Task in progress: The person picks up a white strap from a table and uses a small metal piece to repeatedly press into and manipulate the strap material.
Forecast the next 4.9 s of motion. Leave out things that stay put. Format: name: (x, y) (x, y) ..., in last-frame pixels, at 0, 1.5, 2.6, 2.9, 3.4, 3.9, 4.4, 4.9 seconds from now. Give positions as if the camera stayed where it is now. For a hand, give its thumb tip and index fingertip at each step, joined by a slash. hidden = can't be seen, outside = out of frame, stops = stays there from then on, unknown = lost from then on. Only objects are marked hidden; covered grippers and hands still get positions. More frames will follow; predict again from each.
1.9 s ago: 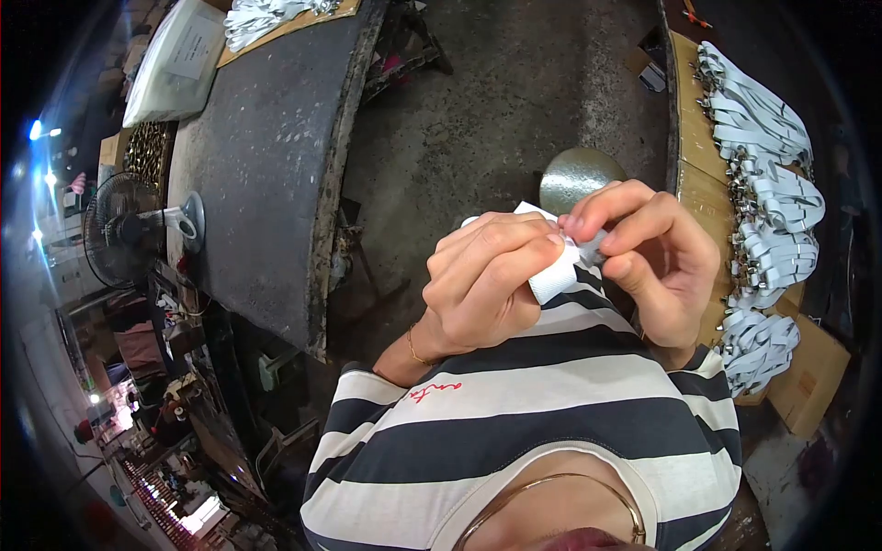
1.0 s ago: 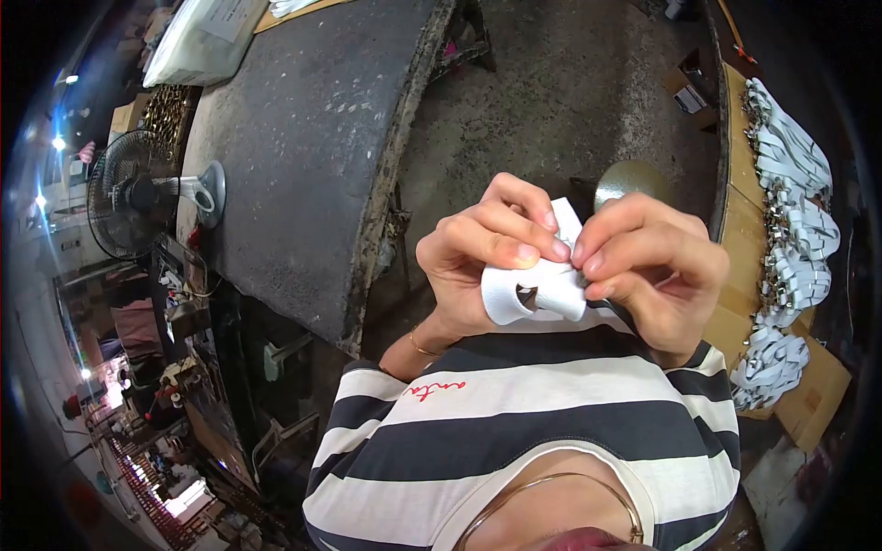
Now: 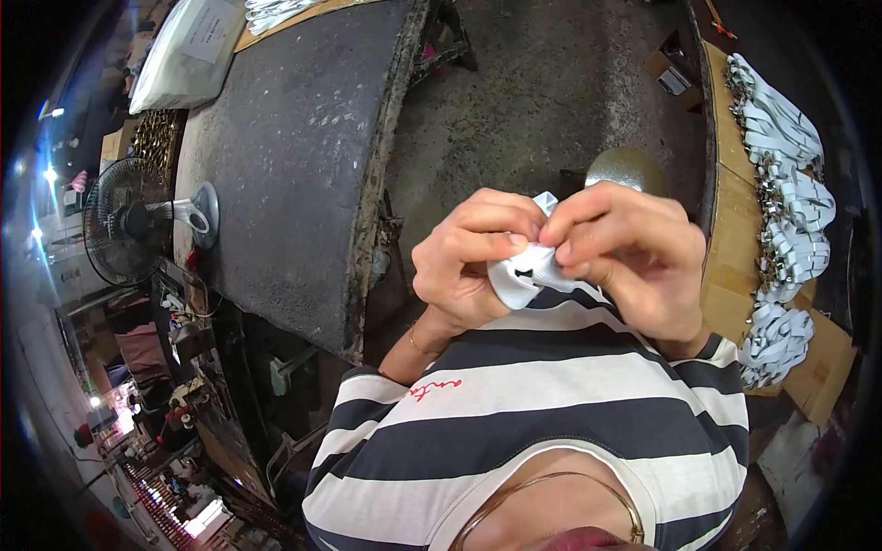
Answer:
white fabric strap: (532, 269) (731, 258) (705, 227) (697, 227) (707, 240) (701, 258) (709, 280) (688, 266)
small metal piece: hidden hidden hidden hidden (747, 232) (733, 257) (729, 245) (718, 269)
left hand: (566, 272)/(525, 243) (733, 260)/(726, 236) (706, 218)/(708, 206) (701, 218)/(700, 204) (709, 225)/(708, 211) (707, 249)/(703, 232) (711, 267)/(709, 246) (697, 258)/(694, 238)
right hand: (562, 266)/(561, 254) (757, 249)/(772, 243) (736, 222)/(763, 227) (726, 224)/(754, 224) (736, 231)/(765, 249) (732, 246)/(758, 265) (734, 238)/(769, 265) (718, 263)/(746, 277)

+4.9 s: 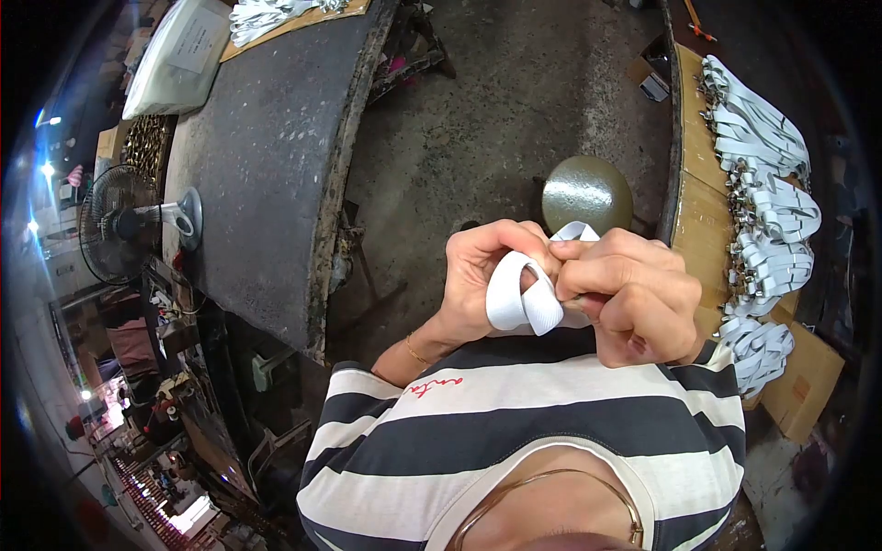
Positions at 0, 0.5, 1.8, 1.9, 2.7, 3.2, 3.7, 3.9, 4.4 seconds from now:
white fabric strap: (526, 293) (526, 283) (533, 289) (535, 278) (537, 284) (537, 293) (537, 315) (535, 316) (541, 294)
small metal piece: (569, 298) (563, 274) (550, 269) (569, 258) (571, 263) (568, 259) (588, 298) (577, 306) (567, 255)
left hand: (536, 286)/(544, 263) (541, 268)/(545, 252) (567, 295)/(544, 262) (552, 296)/(528, 258) (566, 286)/(519, 266) (558, 297)/(516, 272) (558, 325)/(520, 287) (557, 327)/(520, 288) (554, 296)/(521, 275)
right hand: (574, 290)/(607, 308) (564, 248)/(610, 285) (554, 261)/(625, 283) (577, 257)/(643, 269) (568, 259)/(630, 280) (571, 265)/(618, 285) (581, 290)/(635, 315) (581, 299)/(623, 322) (583, 260)/(609, 286)

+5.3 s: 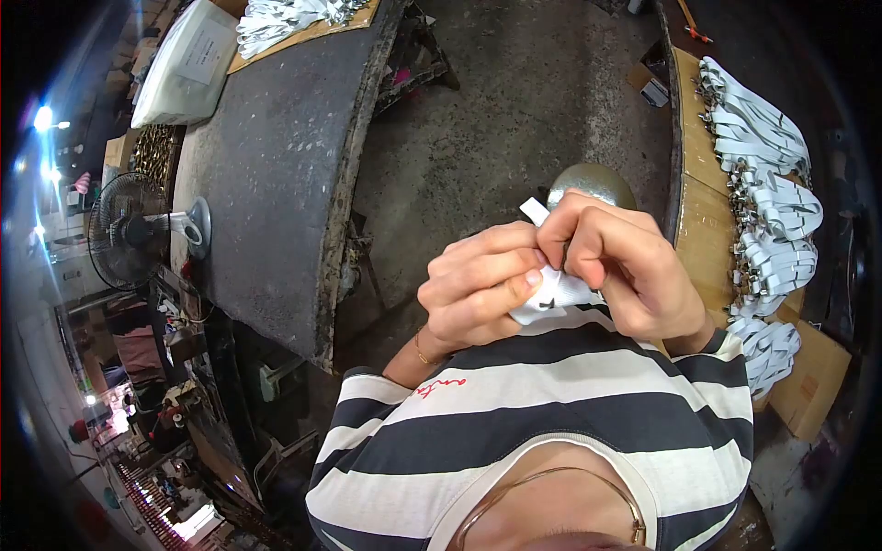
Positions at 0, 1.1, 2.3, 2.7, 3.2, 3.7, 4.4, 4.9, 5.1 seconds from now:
white fabric strap: (555, 288) (547, 285) (547, 276) (550, 271) (538, 284) (493, 255) (383, 288) (349, 293) (348, 284)
small metal piece: hidden (569, 265) (572, 254) (593, 201) (576, 268) (590, 198) (450, 257) (385, 264) (391, 255)
left hand: (558, 282)/(538, 273) (561, 298)/(523, 276) (565, 284)/(527, 260) (564, 275)/(524, 262) (546, 308)/(510, 282) (506, 260)/(463, 226) (374, 301)/(351, 258) (356, 318)/(318, 277) (359, 304)/(318, 266)
right hand: (585, 267)/(592, 270) (571, 271)/(592, 265) (587, 251)/(620, 263) (583, 221)/(636, 238) (573, 265)/(612, 277) (607, 202)/(621, 156) (442, 278)/(433, 246) (391, 280)/(368, 270) (386, 265)/(368, 256)

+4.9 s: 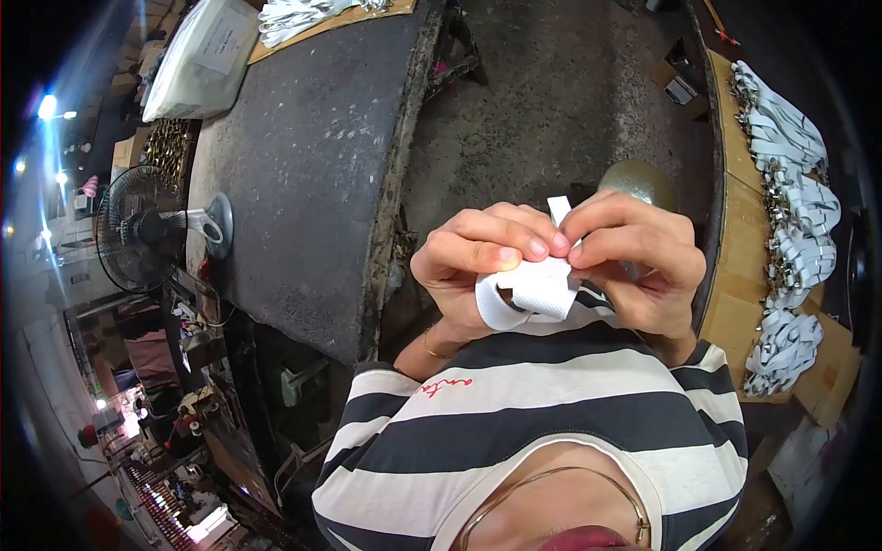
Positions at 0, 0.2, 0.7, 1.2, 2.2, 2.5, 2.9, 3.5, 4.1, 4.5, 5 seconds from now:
white fabric strap: (535, 285) (527, 274) (551, 241) (626, 197) (725, 222) (737, 205) (749, 198) (744, 208) (740, 196) (744, 189) (739, 200)
small metal piece: (576, 249) (587, 239) (615, 213) (668, 199) hidden hidden (774, 207) (768, 203) hidden hidden hidden
left hand: (545, 316)/(503, 263) (548, 298)/(499, 250) (542, 235)/(504, 226) (628, 213)/(638, 178) (706, 210)/(734, 176) (712, 196)/(733, 183) (721, 198)/(739, 188) (713, 208)/(734, 194) (707, 213)/(734, 181) (708, 212)/(733, 177) (711, 210)/(735, 186)
right hand: (568, 269)/(569, 255) (558, 253)/(561, 239) (594, 214)/(619, 174) (678, 186)/(695, 172) (746, 215)/(760, 203) (749, 205)/(766, 190) (765, 208)/(781, 196) (762, 212)/(770, 201) (753, 206)/(763, 204) stops

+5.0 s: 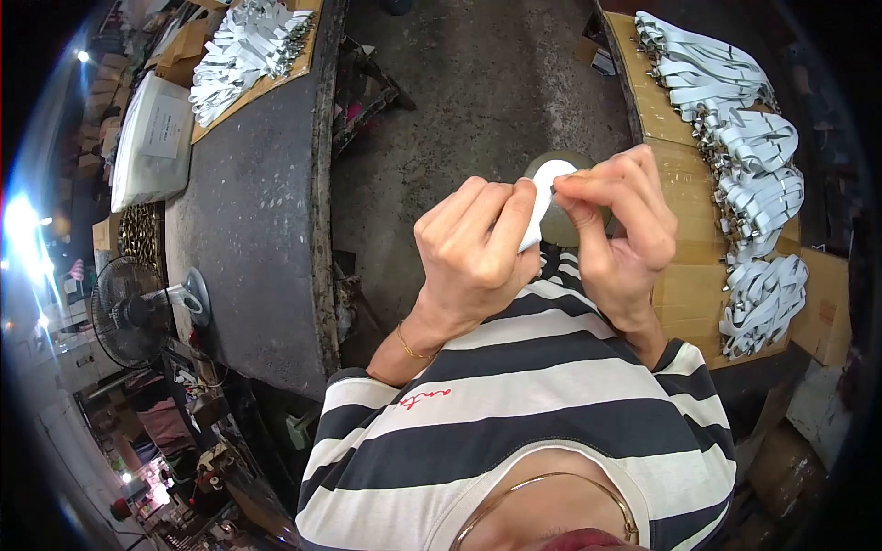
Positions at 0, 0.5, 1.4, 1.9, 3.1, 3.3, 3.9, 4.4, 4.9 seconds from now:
white fabric strap: (540, 197) (540, 192) (515, 266) (509, 277) (490, 276) (483, 282) (461, 300) (495, 305) (489, 351)
small metal piece: hidden hidden (544, 261) (545, 263) hidden hidden hidden (518, 302) (426, 335)
left hand: (517, 218)/(528, 184) (512, 229)/(522, 185) (521, 245)/(523, 239) (517, 266)/(520, 258) (494, 251)/(499, 245) (492, 267)/(494, 257) (484, 271)/(484, 258) (485, 295)/(479, 280) (446, 301)/(447, 302)
right hand: (572, 193)/(567, 184) (547, 234)/(543, 230) (558, 261)/(561, 249) (545, 259)/(539, 252) (525, 257)/(519, 251) (510, 261)/(503, 254) (497, 284)/(481, 277) (516, 313)/(520, 287) (485, 325)/(452, 331)

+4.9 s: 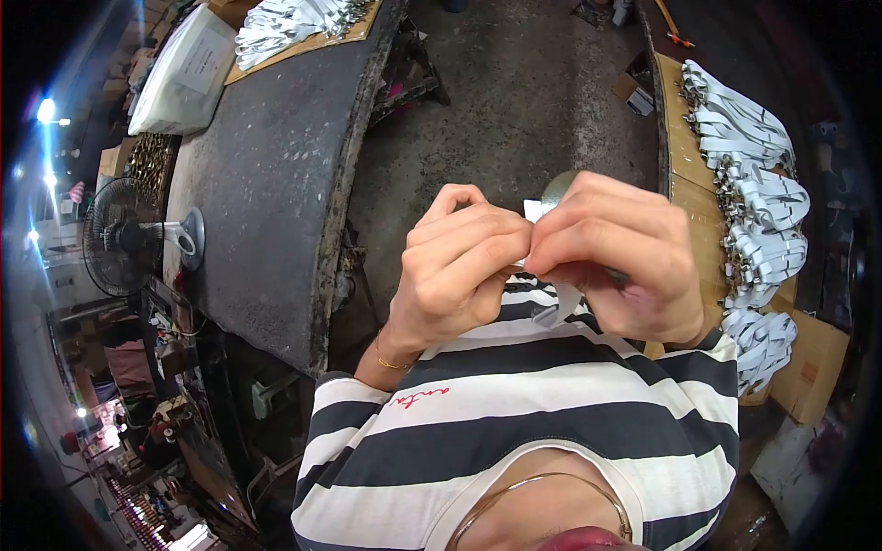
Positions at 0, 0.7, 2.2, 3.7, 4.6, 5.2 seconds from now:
white fabric strap: (560, 296) (408, 294) (570, 217) (575, 206) (605, 208) (585, 167)
small metal piece: (514, 259) (389, 285) (566, 190) hidden (633, 194) (622, 196)
left hand: (514, 248)/(523, 243) (393, 270)/(395, 264) (560, 225)/(545, 208) (546, 206)/(564, 191) (565, 213)/(577, 199) (559, 180)/(568, 168)
right hand: (561, 268)/(545, 257) (387, 299)/(395, 279) (569, 190)/(560, 175) (598, 211)/(599, 190) (627, 214)/(624, 175) (614, 205)/(625, 174)

